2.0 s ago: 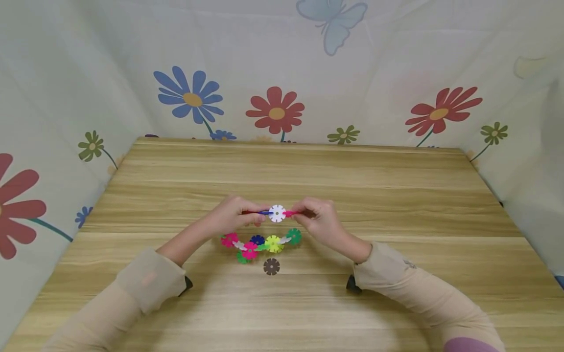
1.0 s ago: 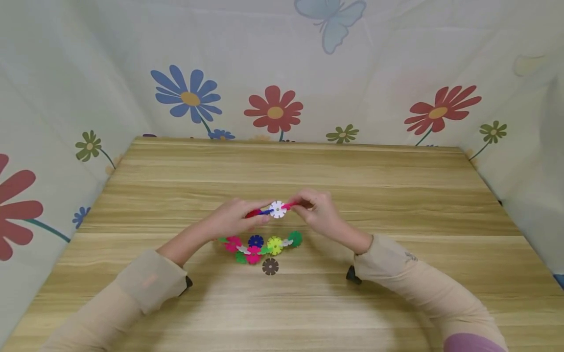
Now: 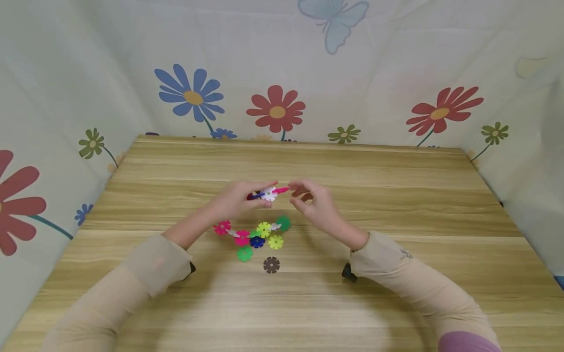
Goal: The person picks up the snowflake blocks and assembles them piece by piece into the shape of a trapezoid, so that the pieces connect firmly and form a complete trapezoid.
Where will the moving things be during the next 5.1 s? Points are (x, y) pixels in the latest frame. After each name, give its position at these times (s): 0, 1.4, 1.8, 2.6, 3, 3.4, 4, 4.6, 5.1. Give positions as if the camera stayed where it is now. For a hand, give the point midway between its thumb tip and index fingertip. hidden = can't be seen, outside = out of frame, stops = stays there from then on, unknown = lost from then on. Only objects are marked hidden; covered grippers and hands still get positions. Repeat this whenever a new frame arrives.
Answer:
multicolored snowflake block chain: (242, 217) (224, 213) (230, 222) (233, 228) (234, 228) (235, 229) (236, 230) (237, 228) (247, 224)
yellow snowflake block: (275, 242) (282, 240) (289, 226) (288, 204) (287, 202) (286, 202) (286, 203) (285, 199) (284, 192)
left hand: (270, 194) (248, 193) (253, 200) (260, 208) (262, 209) (264, 210) (265, 210) (266, 207) (271, 193)
right hand: (284, 193) (275, 240) (284, 226) (282, 201) (281, 200) (281, 199) (281, 200) (280, 195) (279, 188)

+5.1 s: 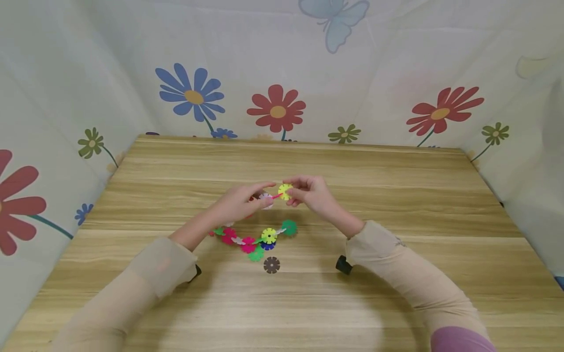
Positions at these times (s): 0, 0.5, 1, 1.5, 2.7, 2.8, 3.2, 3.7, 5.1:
multicolored snowflake block chain: (248, 223) (248, 220) (232, 215) (227, 214) (237, 221) (239, 222) (247, 229) (263, 233) (276, 238)
yellow snowflake block: (285, 192) (281, 188) (248, 170) (225, 168) (227, 174) (227, 175) (233, 181) (249, 185) (261, 188)
brown snowflake block: (271, 264) (271, 264) (271, 264) (271, 264) (283, 248) (285, 242) (286, 208) (276, 193) (270, 195)
left hand: (271, 192) (274, 187) (245, 168) (226, 165) (228, 172) (228, 173) (235, 180) (250, 185) (258, 189)
right hand: (279, 187) (280, 186) (279, 219) (272, 251) (279, 245) (281, 239) (282, 208) (274, 193) (269, 197)

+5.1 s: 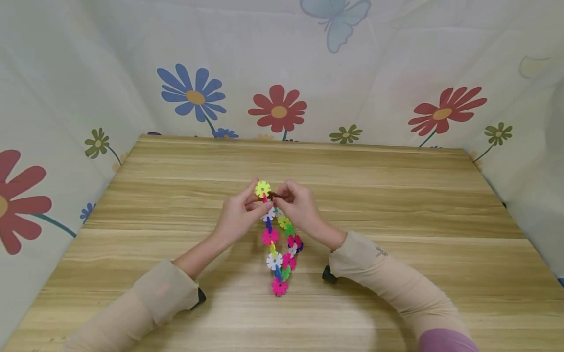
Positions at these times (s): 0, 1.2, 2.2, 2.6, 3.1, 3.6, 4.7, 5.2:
multicolored snowflake block chain: (278, 239) (274, 236) (249, 219) (249, 220) (254, 224) (263, 227) (275, 229) (275, 228)
yellow snowflake block: (263, 189) (260, 184) (232, 173) (233, 174) (238, 175) (244, 178) (252, 181) (251, 181)
brown snowflake block: (271, 196) (271, 192) (242, 179) (244, 181) (249, 182) (256, 185) (264, 187) (264, 187)
blue snowflake block: (300, 246) (300, 246) (296, 245) (297, 246) (295, 235) (282, 205) (276, 193) (277, 193)
left hand: (260, 190) (258, 185) (231, 172) (233, 173) (237, 175) (243, 179) (252, 183) (251, 182)
right hand: (271, 197) (269, 198) (291, 243) (292, 243) (291, 233) (279, 203) (274, 190) (274, 190)

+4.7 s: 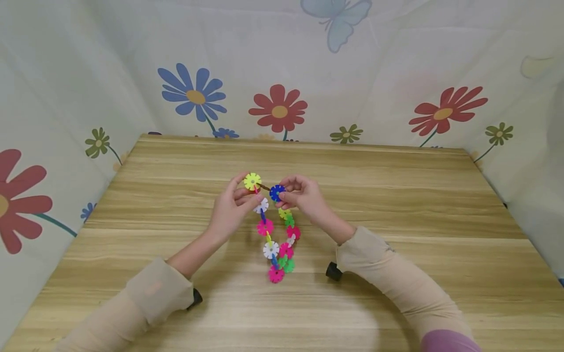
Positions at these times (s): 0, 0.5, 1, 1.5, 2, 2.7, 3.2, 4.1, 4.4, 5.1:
multicolored snowflake block chain: (275, 229) (275, 228) (276, 229) (278, 229) (278, 230) (286, 228) (292, 234) (273, 209) stops
yellow snowflake block: (252, 181) (252, 181) (253, 182) (251, 184) (251, 186) (256, 186) (253, 204) (232, 188) stops
blue snowflake block: (277, 193) (277, 193) (276, 193) (273, 193) (272, 195) (279, 192) (274, 205) (252, 187) stops
green snowflake block: (287, 265) (287, 265) (287, 265) (287, 265) (287, 265) (287, 265) (287, 265) (287, 265) (287, 265) (302, 272)
left hand: (252, 183) (251, 181) (252, 183) (249, 185) (249, 188) (260, 189) (271, 199) (248, 185) stops
right hand: (274, 190) (274, 190) (273, 190) (271, 191) (270, 192) (276, 189) (269, 200) (287, 234) (292, 255) (296, 270)

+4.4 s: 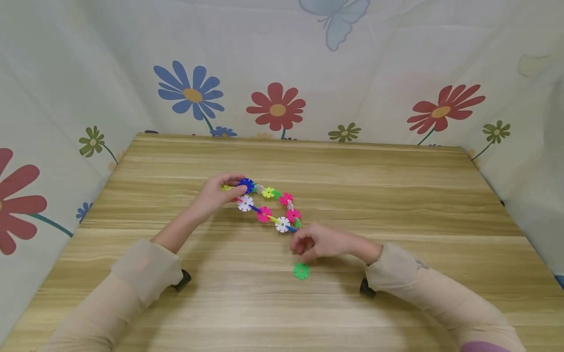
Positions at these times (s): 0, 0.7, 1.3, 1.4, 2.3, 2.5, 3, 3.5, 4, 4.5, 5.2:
multicolored snowflake block chain: (269, 206) (268, 206) (269, 206) (269, 206) (277, 210) (280, 212) (285, 217) (286, 221) (288, 226) (287, 229) (288, 236)
yellow snowflake block: (227, 187) (226, 188) (226, 188) (226, 188) (233, 195) (235, 197) (241, 201) (241, 203) hidden hidden hidden
blue snowflake block: (247, 186) (246, 186) (247, 186) (246, 186) (254, 190) (257, 192) (263, 196) (264, 199) (267, 203) (267, 205) (267, 210)
green snowflake block: (301, 271) (301, 271) (305, 267) (305, 262) (283, 198) (280, 195) (280, 194) (278, 196) (279, 200) (279, 202) (279, 207)
left hand: (243, 182) (243, 182) (243, 183) (243, 183) (248, 187) (250, 189) (256, 192) (257, 195) (260, 198) (260, 200) (265, 205)
right hand: (291, 254) (295, 269) (299, 265) (299, 261) (280, 197) (276, 193) (275, 191) (274, 195) (276, 199) (275, 203) (273, 207)

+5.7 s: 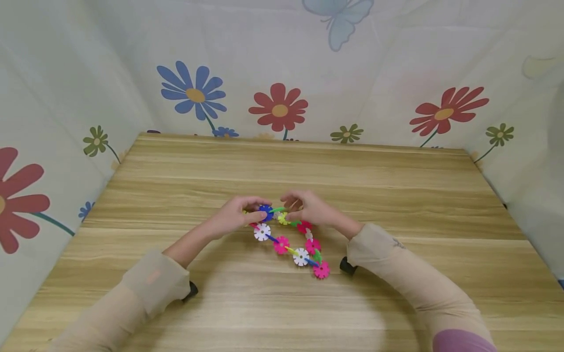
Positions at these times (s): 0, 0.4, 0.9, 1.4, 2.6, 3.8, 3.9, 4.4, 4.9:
right hand: (277, 209) (275, 214) (286, 203) (284, 203) (278, 195) (282, 198) (282, 199) (282, 200) (282, 203)

